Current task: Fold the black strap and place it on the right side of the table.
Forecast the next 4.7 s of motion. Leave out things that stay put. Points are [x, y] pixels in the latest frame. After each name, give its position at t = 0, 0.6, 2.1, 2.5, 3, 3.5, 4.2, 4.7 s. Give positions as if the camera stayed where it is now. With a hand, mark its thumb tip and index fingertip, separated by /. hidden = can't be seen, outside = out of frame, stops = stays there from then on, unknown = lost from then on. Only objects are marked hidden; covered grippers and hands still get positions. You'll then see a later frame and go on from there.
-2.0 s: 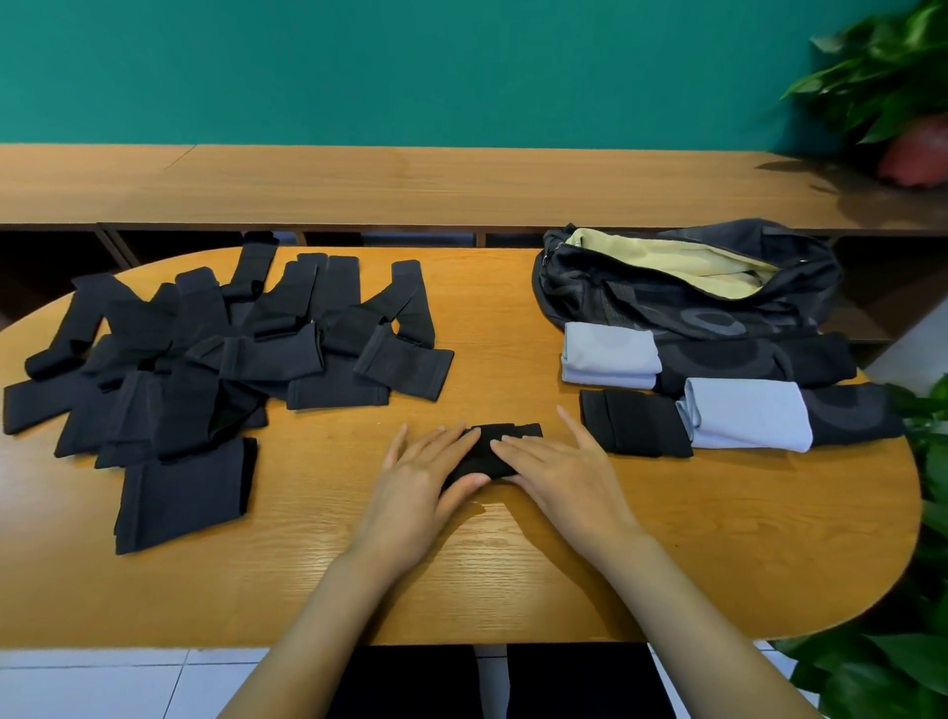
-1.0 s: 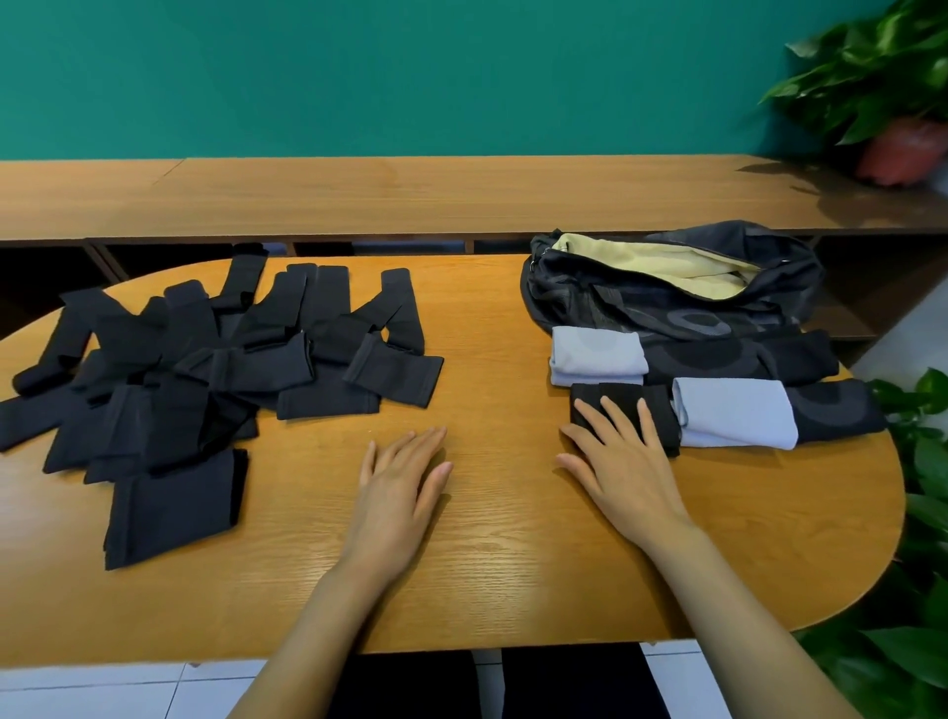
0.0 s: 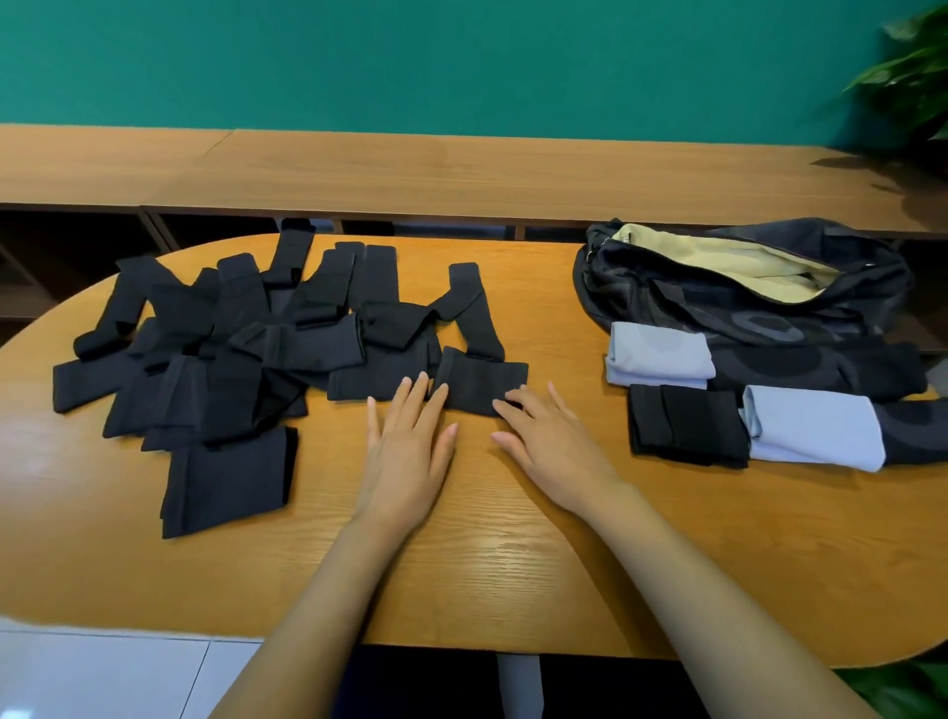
black elastic wrap strap: [480, 372] [528, 449] [548, 475] [556, 486] [553, 498] [553, 488] [547, 466] [536, 459]
left hand: [453, 421]/[440, 380] [478, 436]/[483, 421] [496, 408]/[506, 386] [547, 554]/[546, 476] [526, 523]/[528, 500] [535, 549]/[529, 482] [516, 482]/[509, 471] [501, 477]/[475, 420]
right hand: [493, 425]/[493, 388] [557, 483]/[547, 453] [540, 435]/[537, 388] [570, 525]/[558, 487] [561, 544]/[557, 481] [576, 519]/[567, 474] [579, 482]/[591, 429] [567, 478]/[584, 416]

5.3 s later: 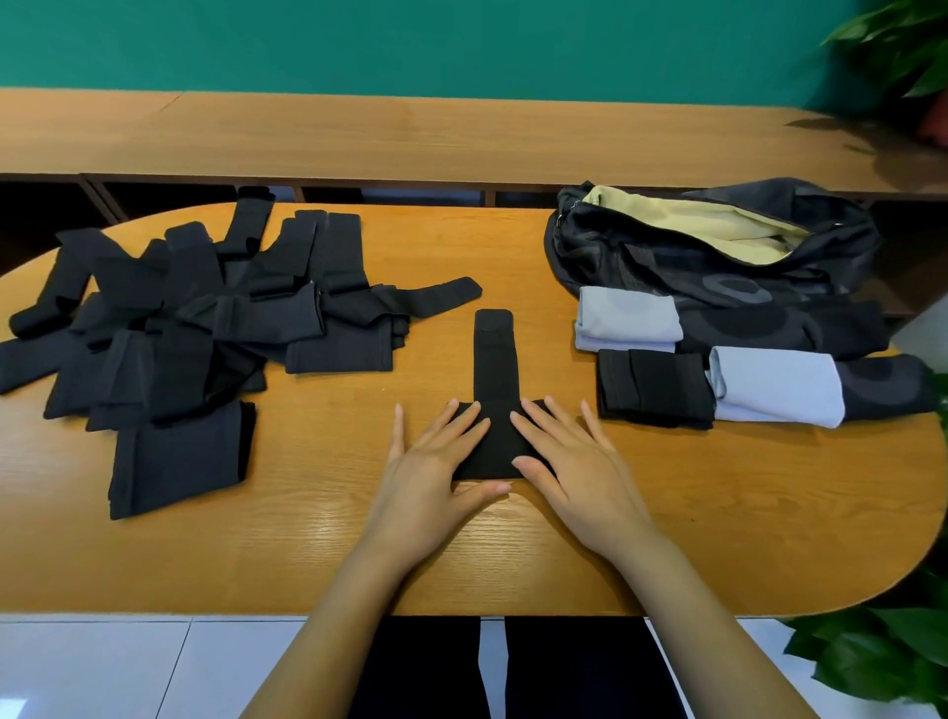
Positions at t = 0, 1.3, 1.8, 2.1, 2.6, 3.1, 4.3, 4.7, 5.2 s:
black elastic wrap strap: [498, 427] [507, 444] [502, 424] [498, 412] [496, 430] [501, 444] [507, 424] [505, 409] [503, 410]
left hand: [513, 480]/[490, 404] [491, 455]/[484, 438] [489, 410]/[470, 413] [480, 388]/[456, 362] [471, 403]/[460, 371] [505, 466]/[499, 411] [496, 421]/[488, 386] [489, 393]/[464, 343] [486, 423]/[492, 394]
right hand: [515, 453]/[510, 405] [528, 445]/[527, 435] [528, 407]/[538, 397] [520, 379]/[529, 363] [511, 403]/[512, 372] [513, 461]/[511, 399] [524, 409]/[546, 400] [523, 387]/[541, 365] [507, 432]/[519, 401]

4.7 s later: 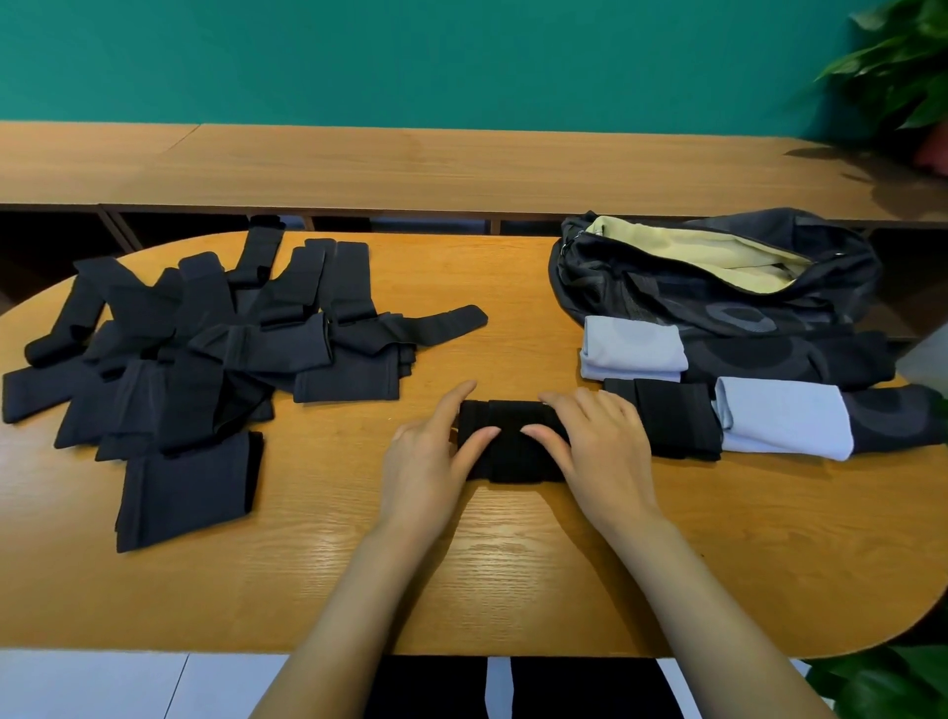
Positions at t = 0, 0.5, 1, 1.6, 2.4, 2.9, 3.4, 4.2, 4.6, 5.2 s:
black elastic wrap strap: [511, 440] [510, 440] [509, 439] [659, 400] [669, 410] stops
black elastic wrap strap: [351, 368] [351, 368] [351, 368] [351, 368] [351, 368] [351, 365] [408, 378] [490, 429] [493, 439] [494, 455]
left hand: [496, 426]/[471, 374] [492, 455]/[499, 424] [469, 440]/[475, 418] [458, 429]/[458, 402] [453, 427]/[457, 406] [356, 403]/[349, 380] [355, 399]/[359, 377] [464, 457]/[470, 433] [471, 466]/[466, 434] [466, 468]/[455, 431]
right hand: [530, 419]/[547, 395] [514, 464]/[525, 431] [496, 469]/[491, 415] [670, 436]/[664, 401] [551, 435]/[559, 414] [379, 421]/[376, 406] [432, 447]/[438, 415] [526, 475]/[526, 440] [544, 469]/[533, 440] [543, 459]/[538, 429]

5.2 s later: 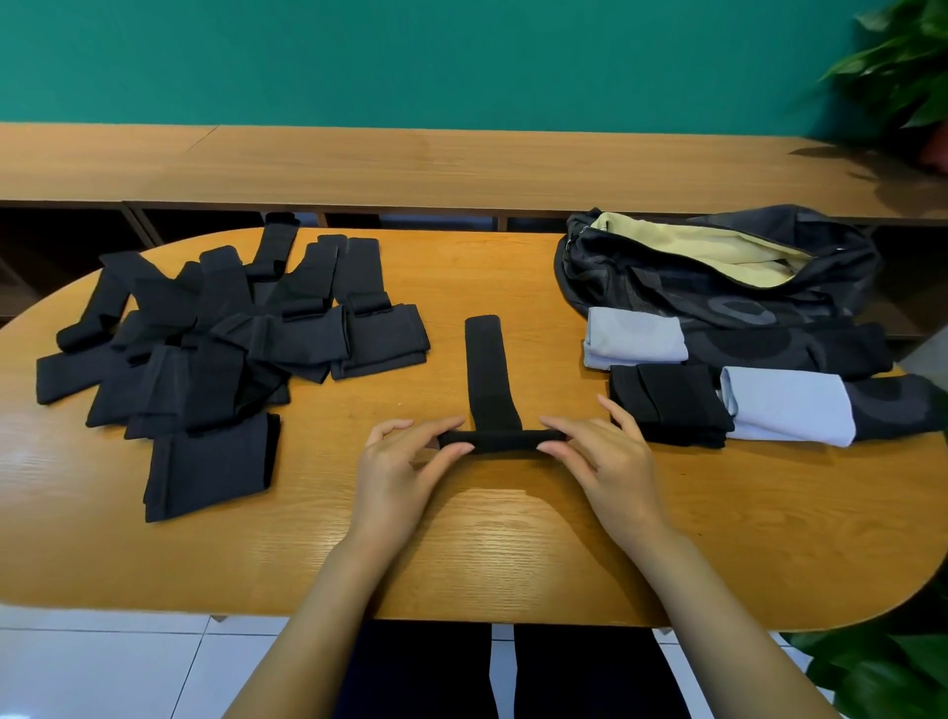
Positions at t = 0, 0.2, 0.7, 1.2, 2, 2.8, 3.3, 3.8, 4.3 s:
black elastic wrap strap: [499, 433] [497, 433] [491, 438] [490, 441] [491, 442] [503, 454] [502, 439] [505, 448] [505, 452]
left hand: [473, 446]/[462, 412] [465, 425]/[454, 388] [480, 446]/[476, 401] [498, 491]/[485, 420] [497, 484]/[489, 426] [496, 456]/[492, 437] [484, 427]/[462, 375] [494, 440]/[499, 403] [500, 440]/[503, 405]
right hand: [547, 439]/[542, 412] [538, 420]/[541, 390] [514, 439]/[506, 399] [511, 466]/[499, 422] [507, 473]/[499, 427] [524, 450]/[521, 447] [520, 412]/[527, 387] [518, 443]/[511, 404] [516, 468]/[512, 420]

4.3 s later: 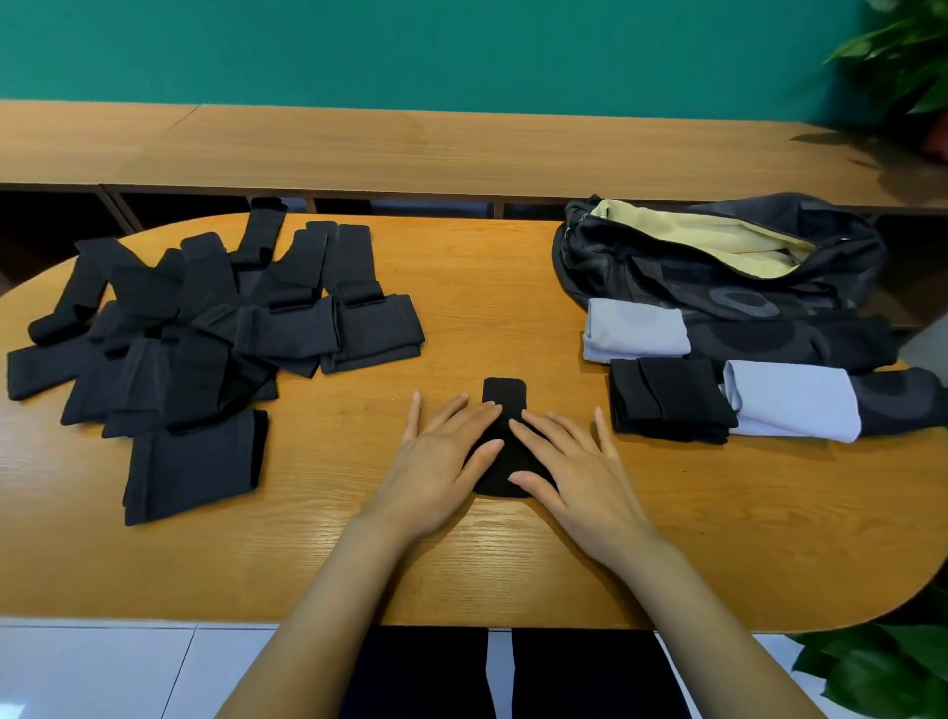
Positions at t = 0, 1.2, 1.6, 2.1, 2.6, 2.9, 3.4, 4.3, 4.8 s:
black elastic wrap strap: [504, 451] [503, 456] [506, 442] [502, 406] [502, 410] [505, 416] [534, 405] [672, 386] [671, 387]
left hand: [498, 438]/[500, 400] [499, 475]/[496, 433] [494, 447]/[487, 429] [479, 406]/[442, 348] [494, 438]/[486, 390] [494, 434]/[489, 404] [524, 404]/[518, 382] [649, 395]/[636, 355] [459, 381]/[461, 360]
right hand: [514, 467]/[510, 416] [520, 481]/[513, 425] [537, 449]/[534, 408] [525, 396]/[553, 344] [512, 434]/[510, 393] [507, 450]/[506, 402] [559, 405]/[551, 383] [696, 413]/[685, 386] [531, 404]/[524, 385]

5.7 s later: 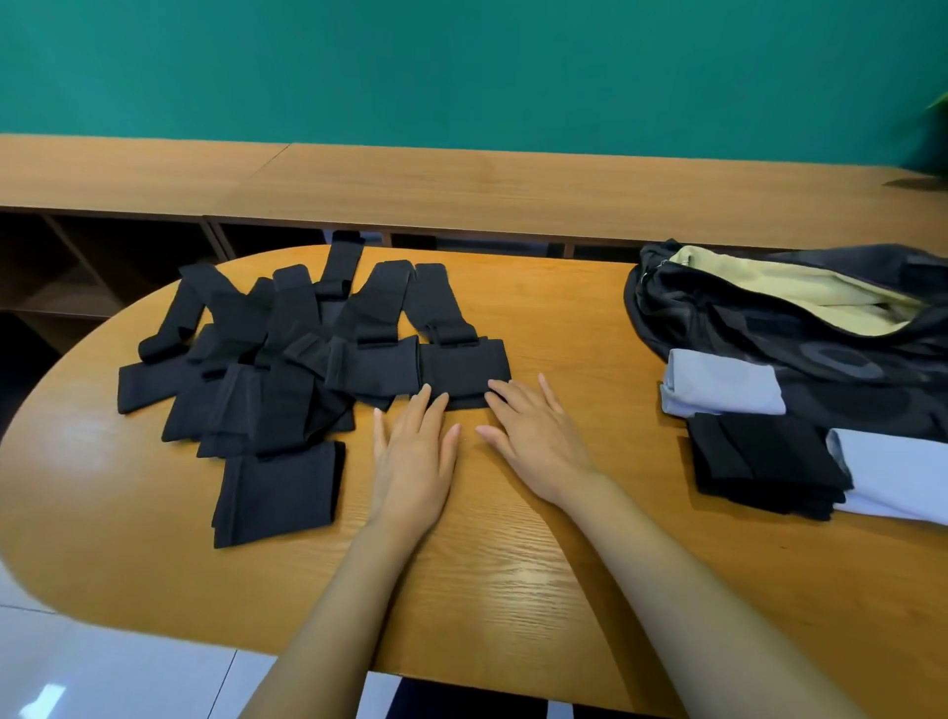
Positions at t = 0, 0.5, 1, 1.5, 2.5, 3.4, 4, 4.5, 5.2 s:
black elastic wrap strap: [462, 357] [573, 427] [582, 483] [577, 495] [581, 502] [583, 510] [569, 509] stops
left hand: [452, 420]/[440, 388] [477, 440]/[471, 416] [574, 542]/[578, 505] [580, 561]/[565, 498] [577, 559]/[561, 507] [553, 521]/[543, 470] [530, 502]/[522, 455] [573, 579]/[564, 495] [571, 558]/[563, 498]
right hand: [479, 421]/[487, 385] [600, 507]/[597, 473] [633, 552]/[610, 526] [626, 570]/[604, 506] [632, 544]/[611, 516] [638, 520]/[628, 480] [615, 499]/[614, 463] [594, 560]/[571, 494] [593, 566]/[577, 496]

